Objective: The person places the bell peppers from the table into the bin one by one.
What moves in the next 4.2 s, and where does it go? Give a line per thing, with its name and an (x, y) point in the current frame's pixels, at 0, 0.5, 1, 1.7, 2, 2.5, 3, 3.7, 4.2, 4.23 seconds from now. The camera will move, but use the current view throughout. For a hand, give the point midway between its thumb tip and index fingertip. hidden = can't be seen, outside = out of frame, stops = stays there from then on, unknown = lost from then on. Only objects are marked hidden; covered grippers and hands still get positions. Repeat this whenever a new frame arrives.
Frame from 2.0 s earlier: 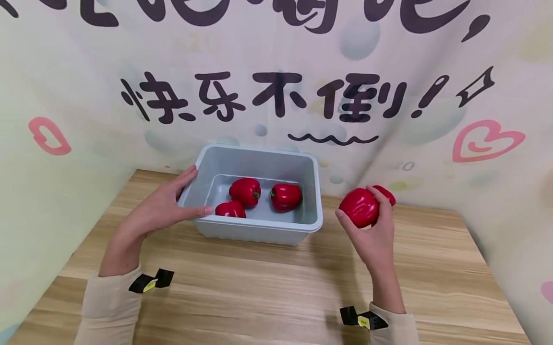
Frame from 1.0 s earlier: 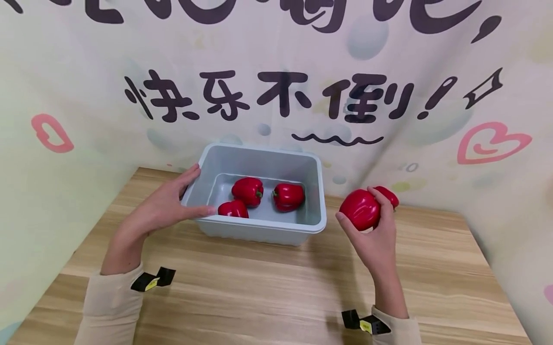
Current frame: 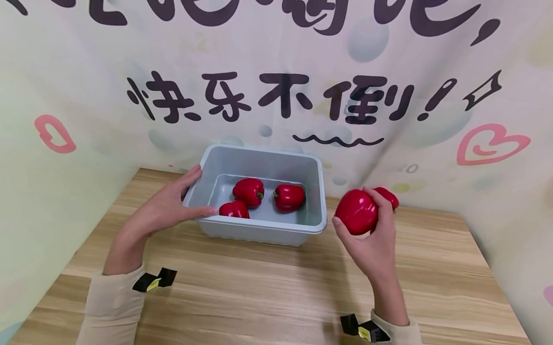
red bell pepper: (356, 212) (348, 213) (344, 213) (341, 212) (338, 211) (337, 212) (335, 211) (332, 210) stops
right hand: (348, 205) (339, 207) (335, 206) (332, 208) (329, 208) (328, 207) (326, 207) (324, 207) stops

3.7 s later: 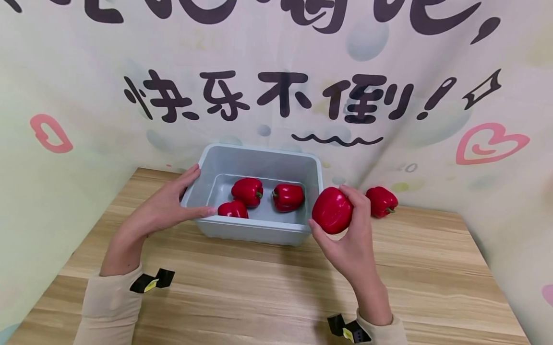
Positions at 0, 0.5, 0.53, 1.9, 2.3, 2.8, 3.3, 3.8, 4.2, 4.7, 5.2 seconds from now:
red bell pepper: (332, 210) (329, 210) (329, 210) (325, 208) (323, 207) (320, 207) (318, 206) (265, 212) stops

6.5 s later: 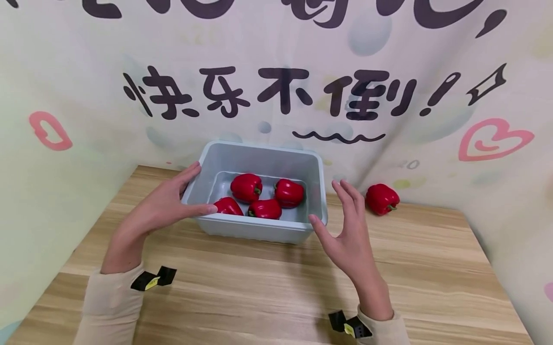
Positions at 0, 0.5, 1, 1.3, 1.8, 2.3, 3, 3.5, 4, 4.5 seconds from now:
right hand: (320, 200) (322, 200) (330, 199) (343, 198) (354, 201) (365, 202) (373, 211) (375, 214) (380, 214) (380, 209)

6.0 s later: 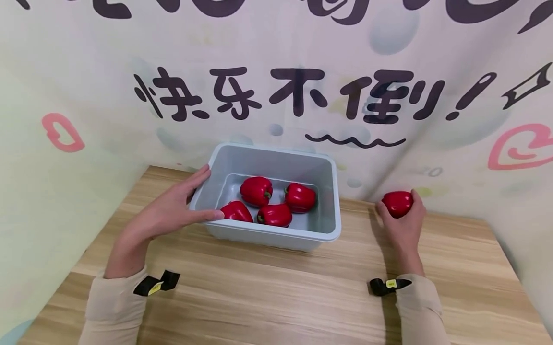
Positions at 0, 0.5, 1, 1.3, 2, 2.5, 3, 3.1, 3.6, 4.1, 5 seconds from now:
red bell pepper: (397, 204) (397, 202) (396, 205) (398, 210) (395, 219) (396, 224) (394, 226) (393, 225) (383, 224) (386, 225) (384, 235)
right hand: (396, 196) (396, 193) (394, 197) (396, 201) (392, 209) (392, 213) (390, 216) (388, 216) (377, 216) (379, 216) (378, 226)

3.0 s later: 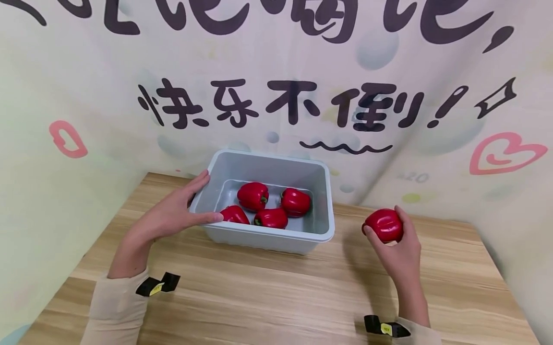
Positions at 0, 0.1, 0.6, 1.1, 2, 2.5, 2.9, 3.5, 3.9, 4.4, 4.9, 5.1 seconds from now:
red bell pepper: (384, 226) (382, 225) (373, 224) (375, 224) (374, 232) (365, 232) (356, 233) (353, 231) (350, 226) (345, 222) (343, 218) (342, 217)
right hand: (380, 217) (378, 217) (368, 217) (369, 217) (368, 225) (360, 224) (349, 226) (347, 226) (342, 221) (339, 218) (337, 215) (334, 215)

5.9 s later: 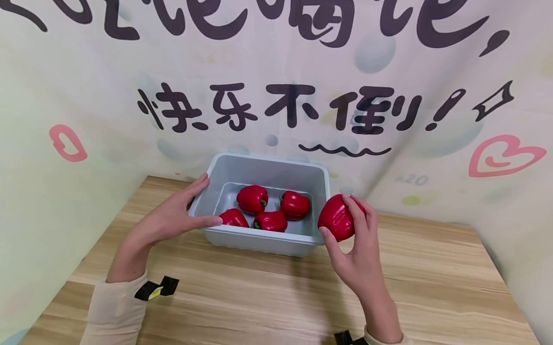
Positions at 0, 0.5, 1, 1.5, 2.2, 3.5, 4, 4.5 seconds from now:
red bell pepper: (338, 218) (338, 215) (335, 213) (335, 214) (334, 214) (299, 224) stops
right hand: (330, 214) (329, 213) (325, 211) (326, 211) (325, 210) (319, 212) stops

